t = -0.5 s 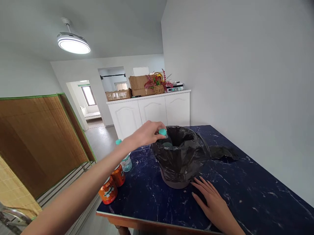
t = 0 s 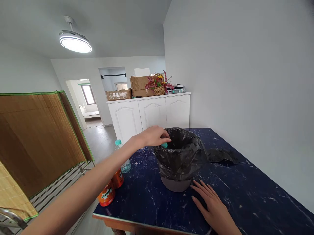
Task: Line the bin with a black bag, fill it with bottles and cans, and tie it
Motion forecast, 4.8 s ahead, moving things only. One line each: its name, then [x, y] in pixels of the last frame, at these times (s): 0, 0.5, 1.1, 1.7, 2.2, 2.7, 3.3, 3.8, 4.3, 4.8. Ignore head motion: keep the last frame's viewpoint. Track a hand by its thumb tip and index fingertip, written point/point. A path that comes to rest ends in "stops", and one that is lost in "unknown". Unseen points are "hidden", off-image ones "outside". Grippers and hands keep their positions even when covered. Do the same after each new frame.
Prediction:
clear plastic bottle with teal cap: [124, 161] [124, 161] [129, 121] hidden hidden hidden hidden hidden hidden hidden
orange soda can: [117, 180] [117, 180] [117, 180] [117, 180] [118, 177] [145, 126] [175, 147] [175, 147] hidden hidden
orange soda can: [106, 194] [106, 194] [106, 194] [106, 194] [106, 194] [106, 194] [106, 194] [118, 169] [173, 137] [177, 146]
left hand: [170, 141]/[169, 141] [122, 142]/[120, 139] [124, 117]/[121, 109] [169, 138]/[172, 137] [122, 168]/[118, 160] [145, 129]/[139, 117] [128, 162]/[126, 151] [118, 171]/[115, 157] [170, 129]/[162, 115] [142, 159]/[140, 156]

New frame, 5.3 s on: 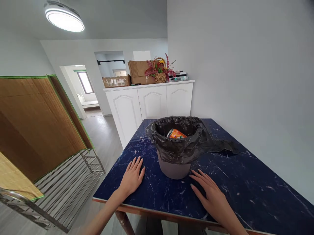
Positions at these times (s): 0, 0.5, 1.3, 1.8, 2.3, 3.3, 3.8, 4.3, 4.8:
black plastic bag: [179, 140] [179, 140] [179, 140] [179, 140] [179, 140] [178, 140] [176, 137] [172, 151] [167, 141]
mauve waste bin with dark rim: [176, 159] [176, 159] [176, 159] [176, 159] [176, 159] [172, 160] [173, 161] [167, 178] [161, 182]
left hand: [144, 169]/[144, 159] [144, 173]/[144, 163] [145, 174]/[144, 164] [145, 173]/[144, 164] [143, 172]/[144, 164] [152, 124]/[154, 129] [155, 124]/[155, 123] [145, 137]/[146, 137] [123, 119]/[119, 121]
right hand: [191, 187]/[188, 175] [191, 187]/[189, 176] [193, 187]/[190, 177] [193, 185]/[190, 178] [193, 184]/[189, 179] [199, 128]/[201, 131] [195, 126]/[195, 125] [192, 132]/[193, 127] [202, 108]/[213, 111]

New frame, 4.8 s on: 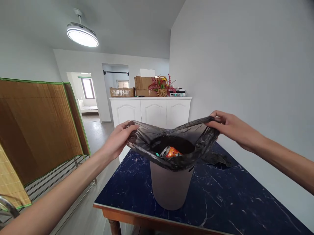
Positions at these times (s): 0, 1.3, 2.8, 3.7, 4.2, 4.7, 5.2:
black plastic bag: [173, 148] [177, 163] [168, 146] [174, 153] [174, 145] [178, 151] [176, 147]
left hand: [142, 127]/[137, 128] [149, 150]/[155, 137] [171, 123]/[158, 136] [183, 145]/[186, 133] [176, 148]/[168, 140] [168, 141]/[172, 149] [168, 131]/[176, 138]
right hand: [202, 123]/[210, 126] [198, 177]/[192, 155] [174, 129]/[174, 140] unknown

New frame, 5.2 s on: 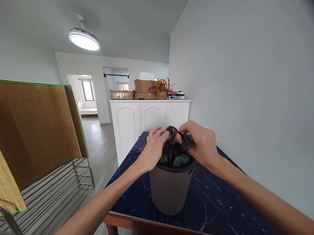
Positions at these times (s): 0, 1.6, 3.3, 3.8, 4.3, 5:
black plastic bag: [175, 149] [165, 152] hidden [245, 182] stops
left hand: [167, 134]/[175, 141] [161, 123]/[162, 127] [136, 177]/[136, 184] [137, 178]/[136, 186] stops
right hand: [178, 133]/[181, 137] [162, 150]/[163, 149] unknown

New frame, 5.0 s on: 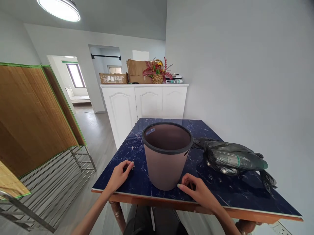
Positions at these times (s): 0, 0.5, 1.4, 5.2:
black plastic bag: [201, 144] [201, 144] [201, 144] [187, 198]
left hand: [135, 162]/[133, 169] [134, 162]/[133, 169] [133, 162]/[132, 169] [140, 186]/[142, 173]
right hand: [179, 184]/[183, 189] [173, 186]/[186, 193] [172, 186]/[183, 194] [209, 211]/[192, 206]

